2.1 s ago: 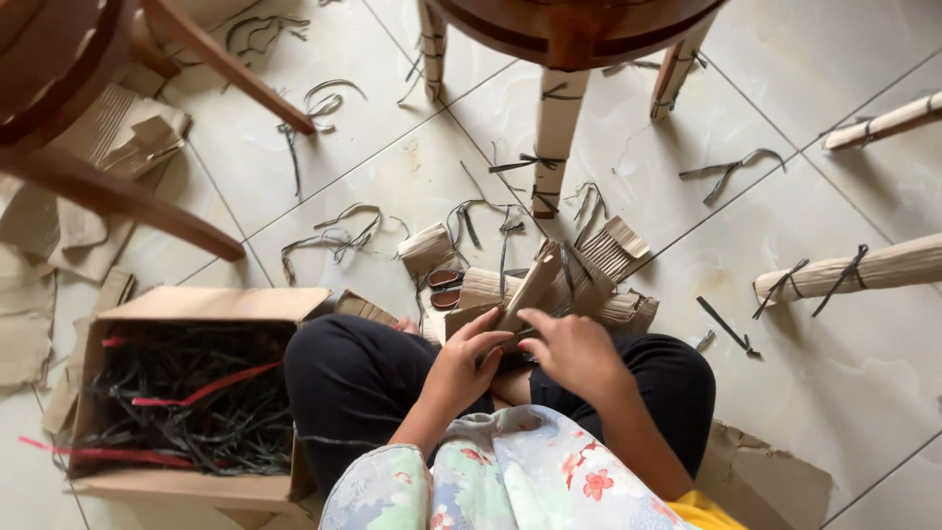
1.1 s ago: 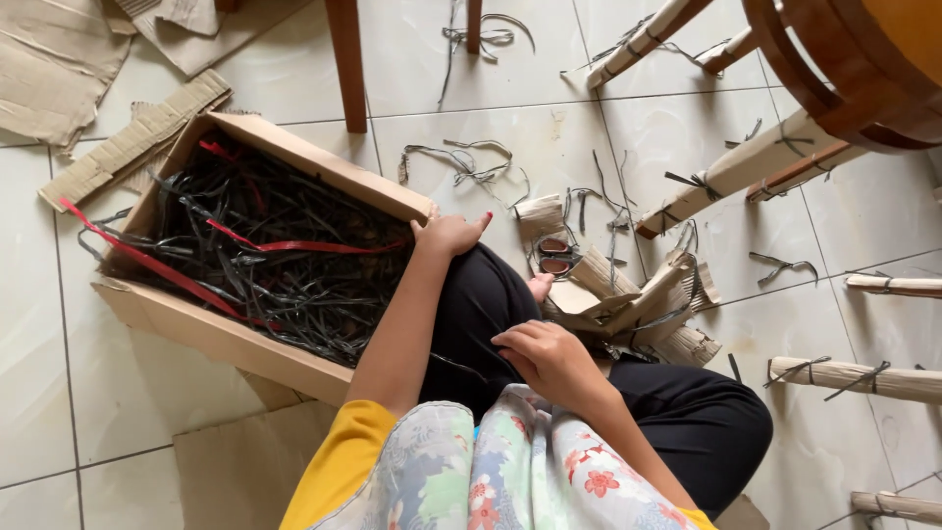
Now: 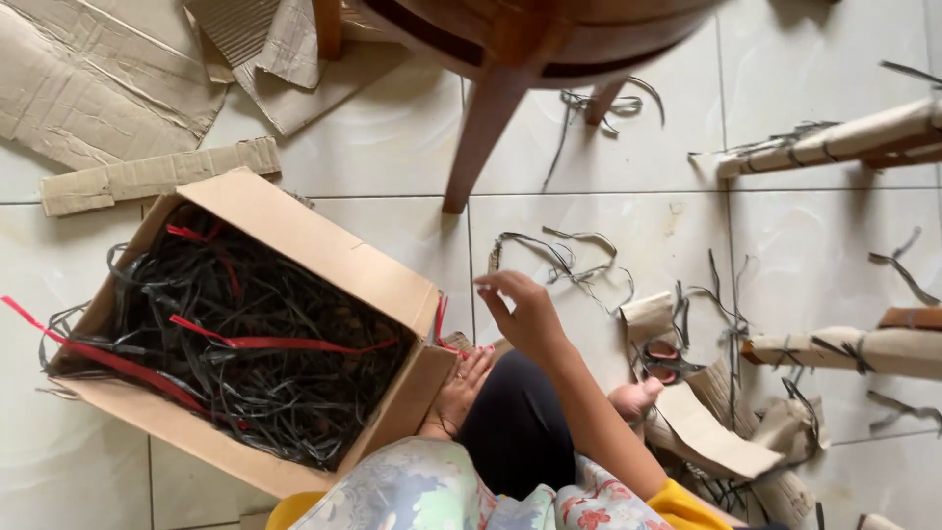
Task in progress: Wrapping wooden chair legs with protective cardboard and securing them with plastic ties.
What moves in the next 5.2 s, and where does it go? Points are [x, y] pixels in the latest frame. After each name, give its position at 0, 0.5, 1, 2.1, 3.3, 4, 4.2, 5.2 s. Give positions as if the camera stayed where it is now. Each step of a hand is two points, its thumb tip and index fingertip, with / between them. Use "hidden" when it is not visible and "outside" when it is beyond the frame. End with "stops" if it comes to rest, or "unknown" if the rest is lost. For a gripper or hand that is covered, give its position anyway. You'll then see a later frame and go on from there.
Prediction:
round wooden chair: [515, 44] [515, 44] [622, 50] [671, 134] [625, 203] [600, 259] stops
small corrugated cardboard sheet: [709, 434] [709, 434] [709, 434] [709, 434] [709, 434] [709, 434] [789, 480] [690, 465]
left hand: [464, 343]/[479, 321] [455, 328]/[466, 303] [480, 337]/[488, 311] [460, 373]/[479, 344] [623, 387]/[633, 383] [716, 497]/[727, 482] [704, 524]/[756, 494] [680, 428]/[684, 433]
right hand: [483, 285]/[478, 276] [451, 215]/[505, 197] [481, 201]/[500, 191] [564, 290]/[581, 288] [634, 375]/[675, 348] [719, 444]/[758, 432] [760, 498]/[796, 490] [715, 459]/[762, 427]

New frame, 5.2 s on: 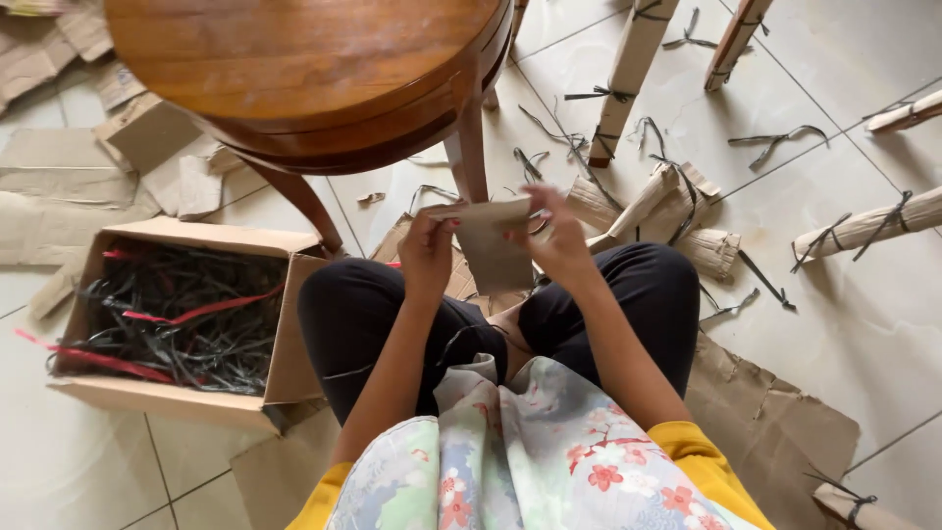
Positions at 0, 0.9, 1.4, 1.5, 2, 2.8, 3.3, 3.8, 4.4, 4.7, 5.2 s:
small corrugated cardboard sheet: [493, 241] [497, 195] [488, 209] [488, 208] [493, 194] [490, 177] [475, 183] [476, 195] [510, 221] [523, 214] [536, 220]
left hand: [456, 216]/[458, 216] [452, 189]/[448, 183] [440, 178]/[446, 176] [439, 176]/[447, 174] [448, 181]/[444, 175] [446, 177]/[442, 172] [440, 176]/[442, 174] [442, 188]/[441, 186] [480, 191]/[482, 188] [508, 186]/[509, 186] [523, 191]/[521, 194]
right hand: [509, 228]/[523, 186] [504, 216]/[513, 211] [500, 237]/[513, 237] [501, 233]/[512, 234] [506, 216]/[505, 216] [503, 250]/[525, 255] [538, 230]/[542, 238] [578, 167]/[568, 175] [568, 220]/[570, 210] [574, 200]/[588, 189] [553, 189]/[553, 182]

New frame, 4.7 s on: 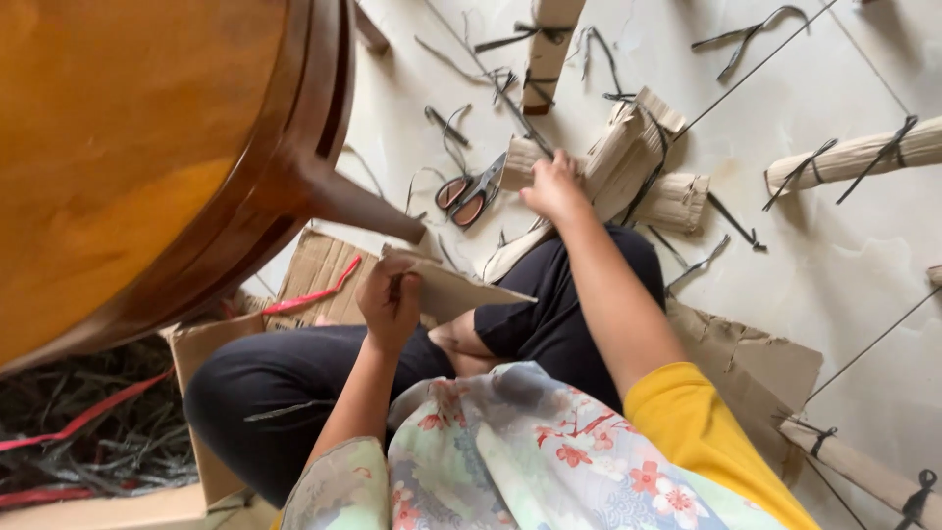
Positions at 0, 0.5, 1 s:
small corrugated cardboard sheet: [449, 289] [471, 280] [453, 310]
long black plastic tie: [518, 115] [496, 165] [500, 153]
left hand: [417, 273]/[420, 263] [440, 262]/[442, 258] [406, 299]/[412, 289]
right hand: [519, 195]/[534, 176] [489, 203]/[488, 191] [519, 216]/[506, 196]

